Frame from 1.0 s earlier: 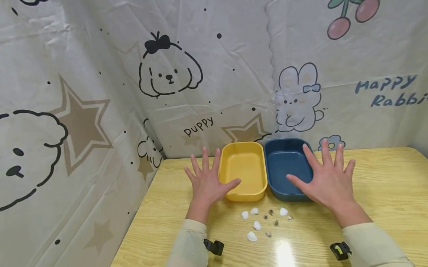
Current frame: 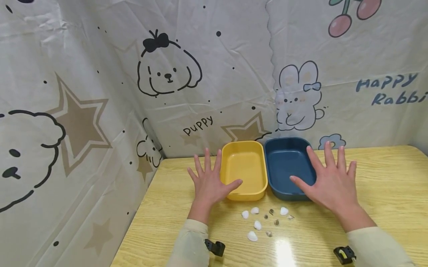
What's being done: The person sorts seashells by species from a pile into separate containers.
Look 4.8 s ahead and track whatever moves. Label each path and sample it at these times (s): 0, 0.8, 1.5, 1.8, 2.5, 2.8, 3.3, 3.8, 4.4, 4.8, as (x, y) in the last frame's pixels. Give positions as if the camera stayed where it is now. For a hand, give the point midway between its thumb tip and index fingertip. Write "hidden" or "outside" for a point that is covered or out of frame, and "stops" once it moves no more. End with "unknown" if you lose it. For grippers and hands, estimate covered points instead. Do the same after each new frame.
left hand: (230, 165) (237, 170) (235, 172) (234, 173) unknown
right hand: (298, 162) (288, 184) (282, 204) (281, 207) (280, 208) (279, 208) (279, 209) stops

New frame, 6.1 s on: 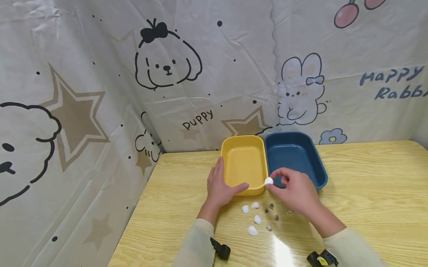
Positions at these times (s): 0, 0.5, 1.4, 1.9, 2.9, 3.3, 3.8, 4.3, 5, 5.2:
white ribbed seashell: (269, 181) (264, 162) (255, 144) (256, 144) hidden hidden hidden (257, 156) stops
right hand: (267, 182) (263, 164) (255, 145) (254, 144) (253, 147) (253, 147) (252, 148) (252, 154) (252, 171) (252, 178)

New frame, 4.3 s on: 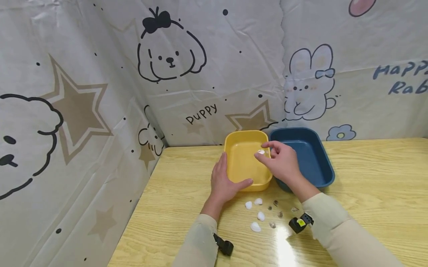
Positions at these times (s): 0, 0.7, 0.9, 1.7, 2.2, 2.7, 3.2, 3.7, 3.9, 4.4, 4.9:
right hand: (257, 151) (257, 167) (256, 175) (255, 196) (257, 199) (258, 200) stops

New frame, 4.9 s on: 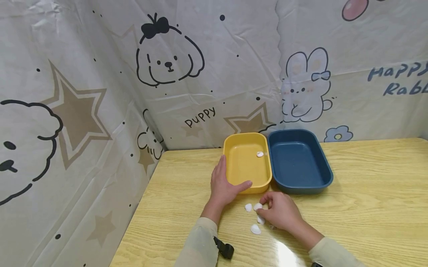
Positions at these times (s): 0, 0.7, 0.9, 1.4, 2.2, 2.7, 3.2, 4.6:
white ribbed seashell: (257, 206) (259, 204) (259, 203) (259, 196) (257, 175) (255, 162) (254, 151) (252, 148)
right hand: (258, 205) (259, 203) (259, 202) (259, 195) (257, 176) (255, 162) (254, 152) (251, 148)

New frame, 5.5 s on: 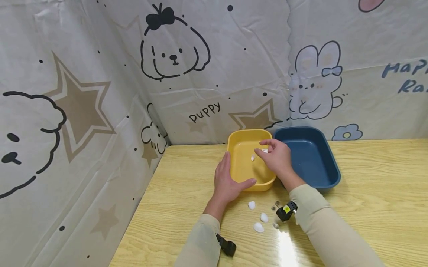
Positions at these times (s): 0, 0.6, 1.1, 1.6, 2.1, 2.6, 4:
right hand: (257, 146) (258, 145) (260, 148) (261, 160) (262, 181) (264, 199) (261, 215)

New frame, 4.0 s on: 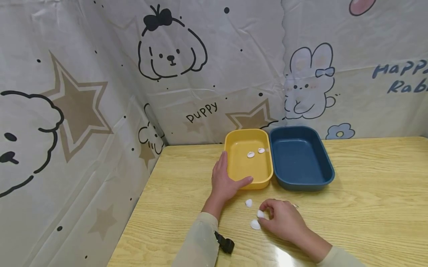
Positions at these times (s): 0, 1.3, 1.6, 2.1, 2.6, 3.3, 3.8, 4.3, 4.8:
white ribbed seashell: (261, 214) (261, 204) (260, 192) (262, 168) (261, 153) (261, 144) stops
right hand: (258, 213) (258, 203) (258, 192) (260, 169) (260, 154) (260, 144) stops

